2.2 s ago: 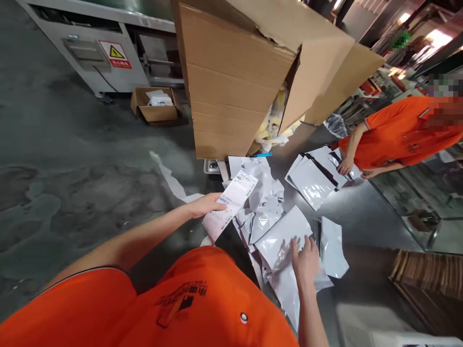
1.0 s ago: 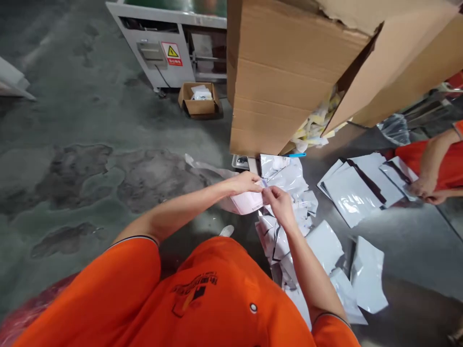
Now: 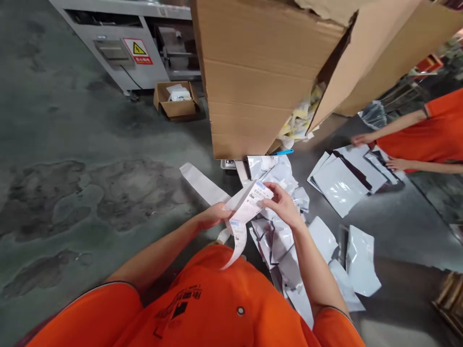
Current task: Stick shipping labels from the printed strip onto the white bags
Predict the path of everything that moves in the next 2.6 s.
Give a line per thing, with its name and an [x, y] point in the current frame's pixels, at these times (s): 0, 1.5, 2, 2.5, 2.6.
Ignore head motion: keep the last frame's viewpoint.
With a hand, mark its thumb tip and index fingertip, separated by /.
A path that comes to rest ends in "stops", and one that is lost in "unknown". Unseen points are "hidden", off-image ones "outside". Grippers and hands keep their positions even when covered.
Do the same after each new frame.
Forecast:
printed shipping label strip: [244, 208] [320, 254] [313, 232] [269, 262] [274, 281]
white mailer bag: [362, 260] hidden [388, 257] [320, 245] [334, 251]
left hand: [238, 213]/[241, 216] [331, 266]/[317, 256] [316, 248]/[312, 244] [274, 275]/[269, 268] [273, 289]/[269, 279]

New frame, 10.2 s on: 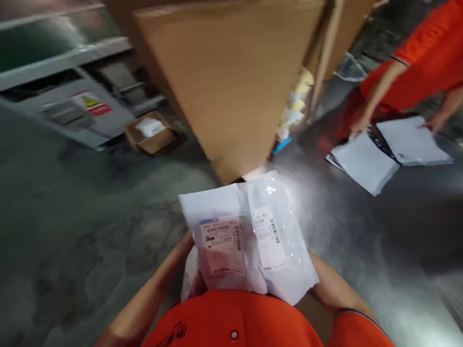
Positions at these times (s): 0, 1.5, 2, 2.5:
bunch of labeled white mailer bags: hidden outside [20, 30] [21, 27]

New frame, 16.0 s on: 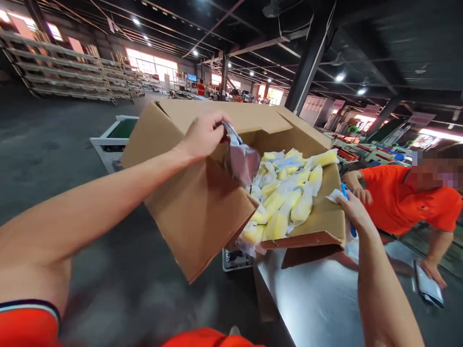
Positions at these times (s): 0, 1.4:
large cardboard box of yellow packets: [239, 183] [266, 182]
white mailer bag: [242, 157] [217, 150]
left hand: [222, 132]/[231, 135] [208, 125]/[211, 131]

